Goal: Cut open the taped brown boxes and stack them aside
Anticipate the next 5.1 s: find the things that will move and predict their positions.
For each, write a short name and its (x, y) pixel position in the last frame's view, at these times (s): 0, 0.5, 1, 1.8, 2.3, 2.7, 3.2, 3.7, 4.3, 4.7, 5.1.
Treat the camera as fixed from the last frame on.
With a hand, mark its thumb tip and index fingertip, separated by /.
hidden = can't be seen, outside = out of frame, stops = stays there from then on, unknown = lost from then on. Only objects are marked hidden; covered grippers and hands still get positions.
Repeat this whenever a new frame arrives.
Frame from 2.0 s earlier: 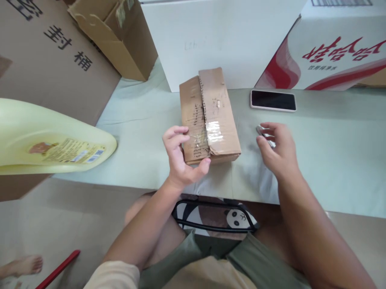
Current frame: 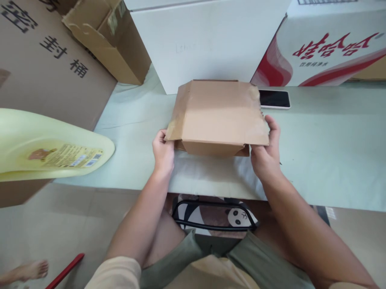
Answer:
small brown cardboard box: (217, 117) (219, 118) (219, 118) (209, 140) (204, 147) (213, 151) (216, 176) (219, 166) (214, 164) (219, 168) (219, 165)
left hand: (175, 133)/(171, 136) (191, 151)/(189, 137) (181, 145)/(186, 144) unknown
right hand: (247, 138)/(261, 117) (255, 135)/(268, 118) (266, 133)/(259, 126) (260, 136)/(264, 133) (257, 137)/(261, 132) (279, 131)/(261, 124) (286, 143)/(253, 124) (280, 146)/(249, 150) (281, 141)/(246, 141) (250, 137)/(264, 120) (253, 134)/(255, 129)

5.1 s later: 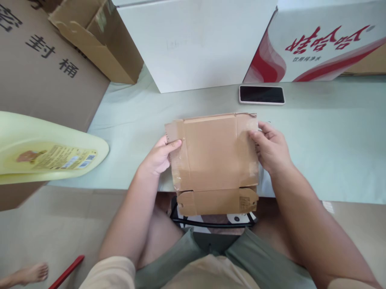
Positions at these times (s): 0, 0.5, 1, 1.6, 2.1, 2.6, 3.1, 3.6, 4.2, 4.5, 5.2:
small brown cardboard box: (213, 163) (214, 167) (192, 118) (202, 110) (229, 109) (249, 117) (268, 97) hidden outside outside (378, 56)
left hand: (184, 143)/(183, 137) (187, 147)/(185, 137) (144, 121)/(148, 118) (153, 119)/(151, 116) (169, 118)/(163, 116) (176, 121)/(178, 120) (182, 113)/(187, 111) (179, 111)/(196, 109) (169, 111)/(188, 115) (175, 106)/(192, 115) (174, 108)/(189, 117)
right hand: (246, 131)/(249, 126) (246, 131)/(245, 137) (246, 135)/(241, 139) (247, 127)/(240, 130) (278, 117)/(265, 123) (299, 114)/(273, 114) (274, 134)/(269, 130) outside/(365, 133) outside unknown

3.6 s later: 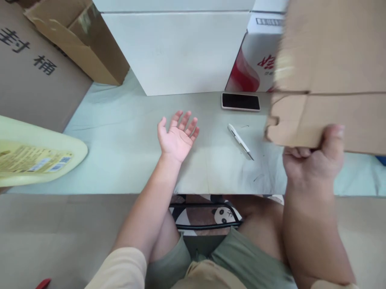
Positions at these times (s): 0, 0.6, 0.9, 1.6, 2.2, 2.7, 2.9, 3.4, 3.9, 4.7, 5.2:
small brown cardboard box: (335, 80) outside (363, 63) (319, 78) stops
brown cardboard box with torn taped seam: (81, 44) (81, 44) (81, 44) (81, 44) (81, 44) (79, 49) (89, 70) (189, 132) (213, 135) (198, 146) (183, 125)
left hand: (163, 115)/(180, 113) (153, 114)/(171, 119) (158, 109)/(175, 118) (156, 111)/(172, 121) (77, 117)/(116, 125) (63, 125)/(98, 130) (71, 134)/(77, 133) (116, 120)/(147, 112) (167, 120)/(172, 115) (167, 125)/(173, 121) (132, 117)/(138, 111)
right hand: (328, 121)/(314, 136) outside unknown

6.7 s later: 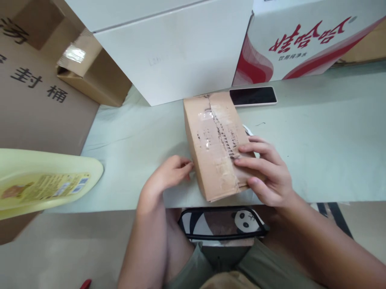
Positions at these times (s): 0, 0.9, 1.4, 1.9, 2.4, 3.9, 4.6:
white utility knife: (250, 134) (250, 134) (257, 140) (308, 108) (229, 151) (225, 157) (225, 159)
brown cardboard box with torn taped seam: (218, 144) (209, 148) (210, 148) (211, 149) (207, 151) stops
left hand: (194, 162)/(189, 166) (186, 165)/(192, 142) (186, 165)/(193, 143) (189, 167)/(195, 143) (196, 168)/(200, 143) stops
right hand: (244, 179)/(232, 161) (242, 190)/(224, 170) (254, 144)/(254, 137) (292, 106)/(302, 113) (224, 154)/(214, 138) (224, 162)/(216, 151) (222, 161)/(215, 153)

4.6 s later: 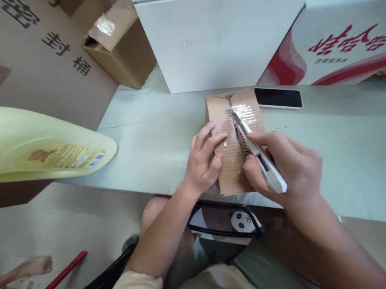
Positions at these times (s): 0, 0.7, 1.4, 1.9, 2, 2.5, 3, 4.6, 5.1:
white utility knife: (259, 153) (265, 157) (285, 158) (263, 147) (264, 144) (263, 143) (265, 140) (268, 141) (296, 149)
brown cardboard box with torn taped seam: (235, 143) (236, 142) (238, 141) (237, 141) (237, 141) (238, 142) (239, 142) (239, 140) (239, 136)
right hand: (253, 155)/(248, 145) (255, 157)/(250, 149) (267, 159)/(265, 148) (255, 148)/(248, 136) (255, 147)/(249, 136) (253, 145)/(248, 133) (254, 143)/(248, 131) (255, 142)/(248, 131) (280, 146)/(274, 136)

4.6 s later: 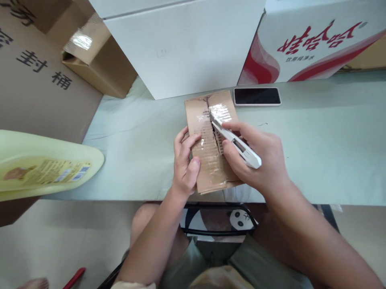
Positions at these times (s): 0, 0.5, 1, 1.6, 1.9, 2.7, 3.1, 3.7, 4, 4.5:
white utility knife: (235, 141) (255, 148) (243, 144) (240, 143) (237, 141) (238, 142) (238, 140) (249, 138) (243, 134) (248, 135)
brown cardboard box with torn taped seam: (214, 142) (212, 138) (210, 134) stops
right hand: (226, 143)/(220, 133) (244, 146)/(239, 136) (235, 147)/(229, 136) (231, 147)/(228, 134) (228, 146)/(225, 131) (228, 146)/(222, 132) (227, 144)/(223, 129) (240, 138)/(233, 127) (232, 136)/(228, 124) (239, 137)/(233, 125)

